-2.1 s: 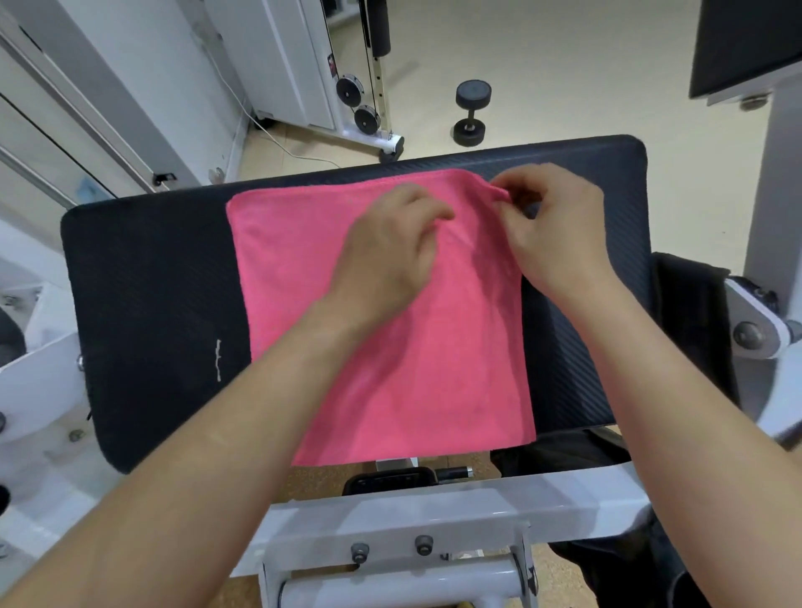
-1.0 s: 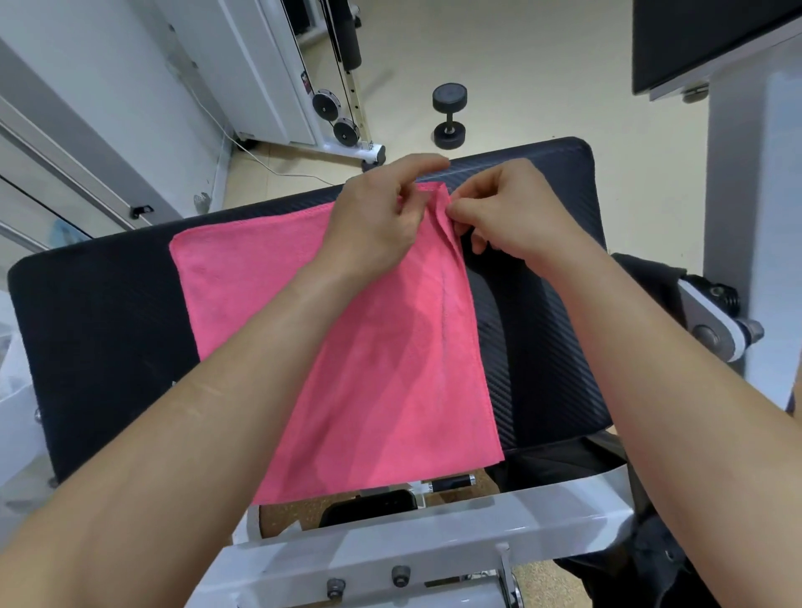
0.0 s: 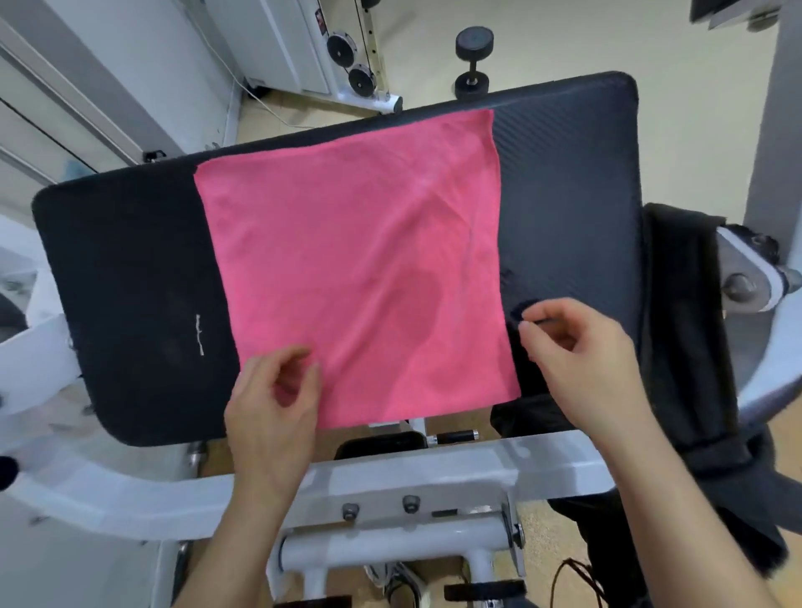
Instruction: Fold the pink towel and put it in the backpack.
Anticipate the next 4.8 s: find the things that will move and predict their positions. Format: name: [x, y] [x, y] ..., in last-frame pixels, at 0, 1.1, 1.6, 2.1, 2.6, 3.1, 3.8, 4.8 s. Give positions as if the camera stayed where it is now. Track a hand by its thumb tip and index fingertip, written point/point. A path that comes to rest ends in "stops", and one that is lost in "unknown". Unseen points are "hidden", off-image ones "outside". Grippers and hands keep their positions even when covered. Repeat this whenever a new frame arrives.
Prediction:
pink towel: [363, 270] [367, 317] [350, 284] [359, 235] [363, 235] [342, 193] [383, 283] [383, 291]
left hand: [312, 366]/[309, 350] [251, 475]/[251, 445] [176, 359]/[181, 357] [195, 205]/[196, 220] [223, 223]/[197, 212] [169, 195]/[149, 169] [245, 376]/[267, 353] [306, 336]/[300, 315]
right hand: [523, 325]/[520, 323] [522, 412]/[528, 407] [520, 280]/[516, 288] [477, 135]/[486, 141] [475, 165]/[479, 151] [499, 119]/[474, 101] [510, 320]/[502, 313] [465, 292]/[471, 243]

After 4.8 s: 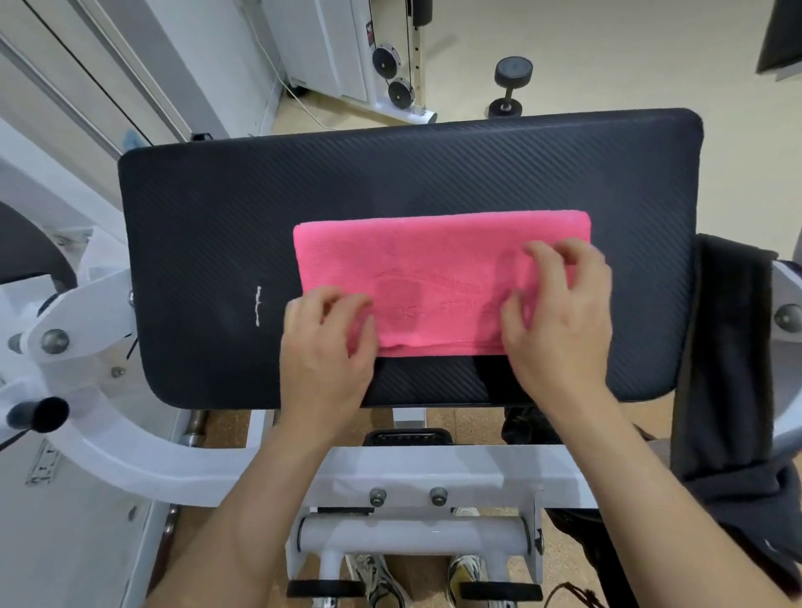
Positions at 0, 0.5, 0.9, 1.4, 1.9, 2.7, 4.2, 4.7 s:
pink towel: [441, 283] [427, 276] [360, 309] [450, 288] [482, 313] [457, 311] [468, 303] [470, 294]
left hand: [368, 315]/[363, 296] [347, 273]/[327, 281] [271, 296]/[260, 295] [518, 326]/[524, 267] [461, 260]/[463, 227] [446, 261]/[427, 244] [457, 363]/[459, 343] [427, 353]/[443, 312]
right hand: [526, 292]/[537, 247] [404, 303]/[422, 243] [357, 327]/[371, 264] [562, 256]/[506, 278] [530, 264]/[506, 279] [516, 258]/[521, 262] [522, 268]/[517, 222] [498, 363]/[487, 325]

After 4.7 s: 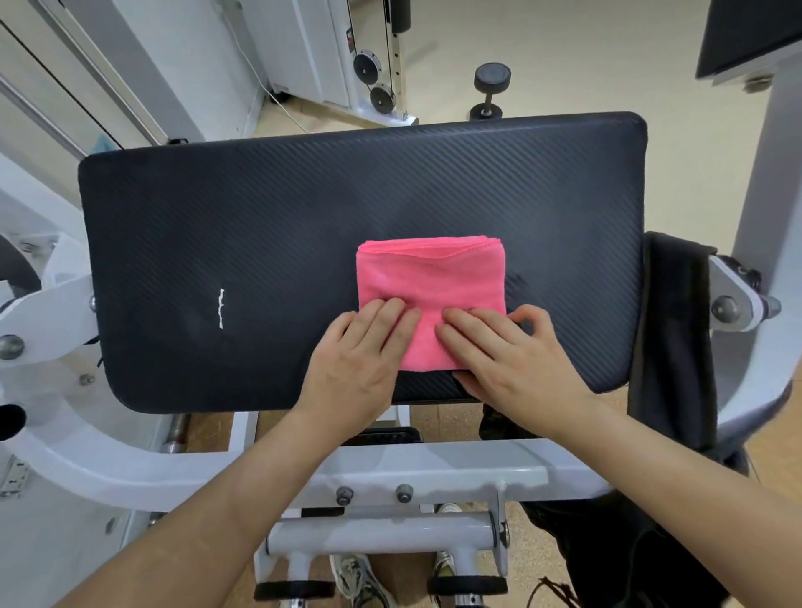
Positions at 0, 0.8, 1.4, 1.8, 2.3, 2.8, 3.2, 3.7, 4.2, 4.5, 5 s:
pink towel: [431, 293] [427, 267] [426, 259] [435, 242] [405, 348] outside outside outside outside outside outside
black backpack: [639, 539] [639, 539] [639, 539] [639, 539] [639, 539] [639, 539] [639, 539] [639, 539] [703, 602] outside outside
left hand: [390, 352]/[406, 312] [376, 232]/[371, 264] [377, 293]/[386, 247] [390, 260]/[392, 225] [411, 397]/[398, 379] outside outside outside outside outside outside
right hand: [459, 360]/[448, 323] [464, 252]/[473, 230] [452, 293]/[460, 243] [472, 263]/[458, 234] [400, 342]/[397, 335] outside/[349, 602] outside outside outside outside outside

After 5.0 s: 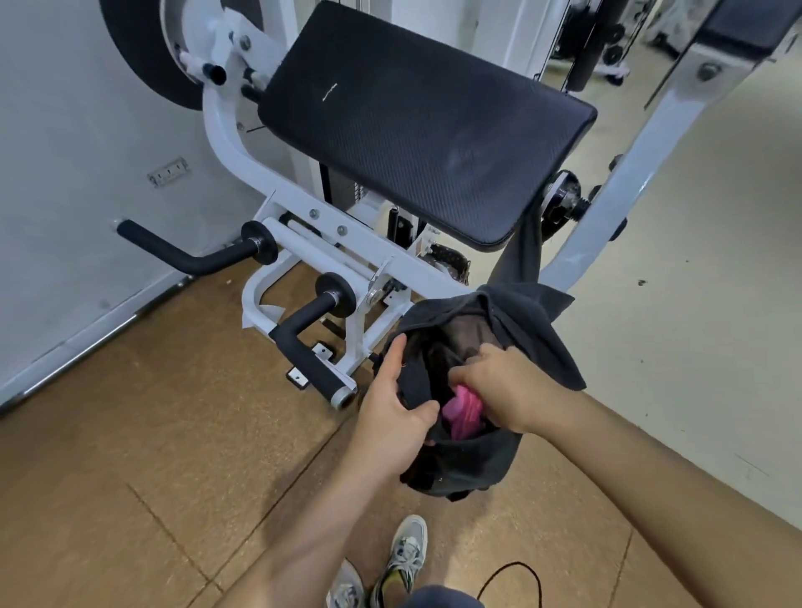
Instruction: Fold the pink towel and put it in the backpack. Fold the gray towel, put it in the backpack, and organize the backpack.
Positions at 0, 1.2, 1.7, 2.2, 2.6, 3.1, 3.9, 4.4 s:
pink towel: [464, 411] hidden hidden hidden [493, 382] hidden hidden hidden
black backpack: [466, 391] [456, 376] [468, 391] [492, 362] [435, 377] [468, 387] [364, 396] [364, 396]
left hand: [431, 404]/[400, 330] [457, 371]/[440, 320] [511, 364]/[495, 302] [603, 446]/[582, 440] [482, 460]/[477, 446] [546, 404]/[540, 378] outside outside
right hand: [479, 395]/[451, 388] [508, 361]/[523, 304] [507, 322]/[496, 249] [513, 261]/[535, 277] [458, 266]/[452, 261] [495, 306]/[475, 319] outside outside

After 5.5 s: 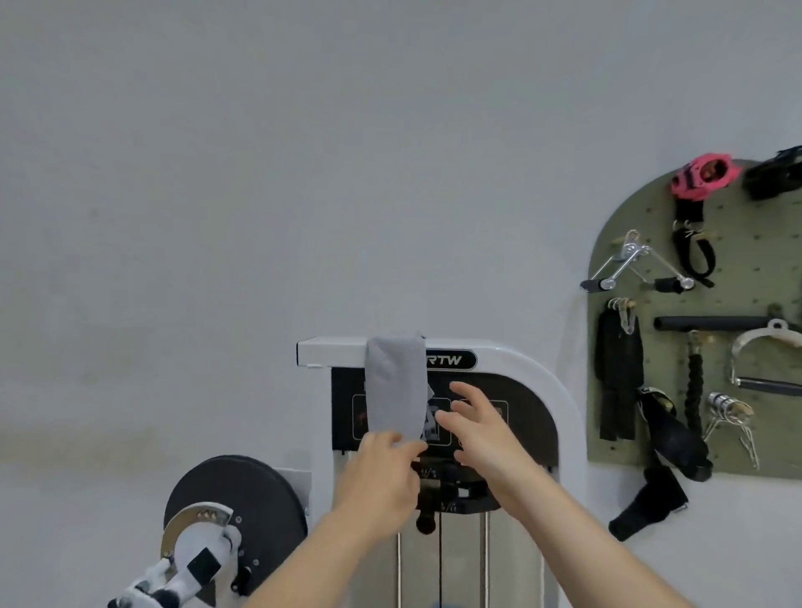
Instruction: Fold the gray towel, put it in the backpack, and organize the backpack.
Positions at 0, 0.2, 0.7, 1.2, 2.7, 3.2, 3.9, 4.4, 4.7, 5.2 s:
gray towel: [396, 386] [396, 386] [366, 384] [256, 419] outside outside outside outside outside outside
left hand: [409, 458]/[424, 431] [428, 418]/[429, 394] [361, 383]/[371, 368] [189, 382]/[206, 407] outside outside unknown
right hand: [437, 409]/[449, 375] [431, 380]/[443, 345] [407, 369]/[402, 334] [310, 385]/[296, 376] [286, 607]/[265, 607] [152, 482]/[124, 485] outside [232, 604]/outside [223, 582]/outside outside

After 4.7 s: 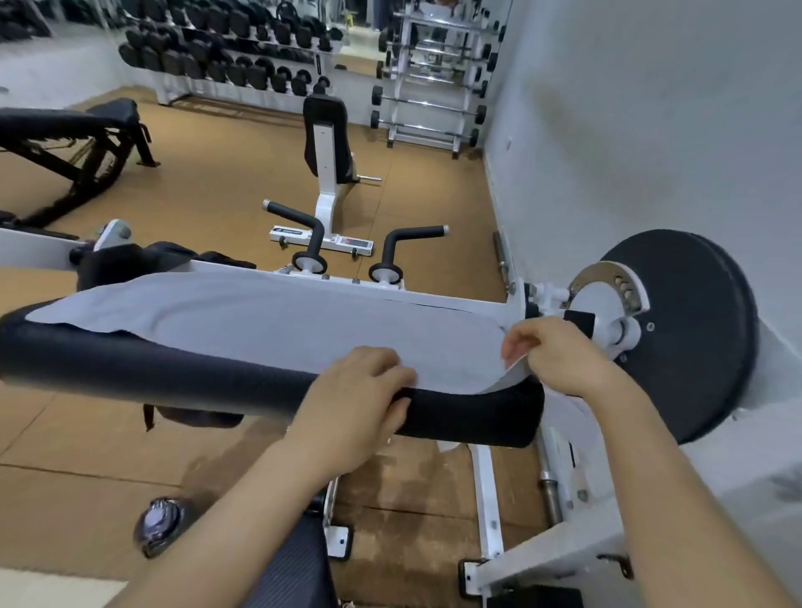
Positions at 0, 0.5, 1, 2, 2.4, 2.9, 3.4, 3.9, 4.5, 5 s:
gray towel: [307, 323] [309, 333] [319, 330] [292, 325] [283, 308] [268, 311] [273, 329] [303, 312] [359, 302] [387, 329]
left hand: [410, 396]/[418, 378] [513, 371]/[501, 378] [518, 371]/[507, 383] [107, 289]/[102, 292] [95, 298]/[118, 288] [69, 286]/[93, 284] [40, 278]/[30, 294] [120, 265]/[124, 262] [428, 285]/[418, 305] [505, 343]/[483, 364]
right hand: [546, 353]/[504, 360] [474, 314]/[459, 312] [475, 304]/[475, 305] [171, 275]/[128, 279] [191, 276]/[192, 268] [193, 257]/[193, 238] [195, 261]/[194, 267] [217, 229]/[227, 239] [395, 252]/[381, 241] [469, 291]/[452, 282]

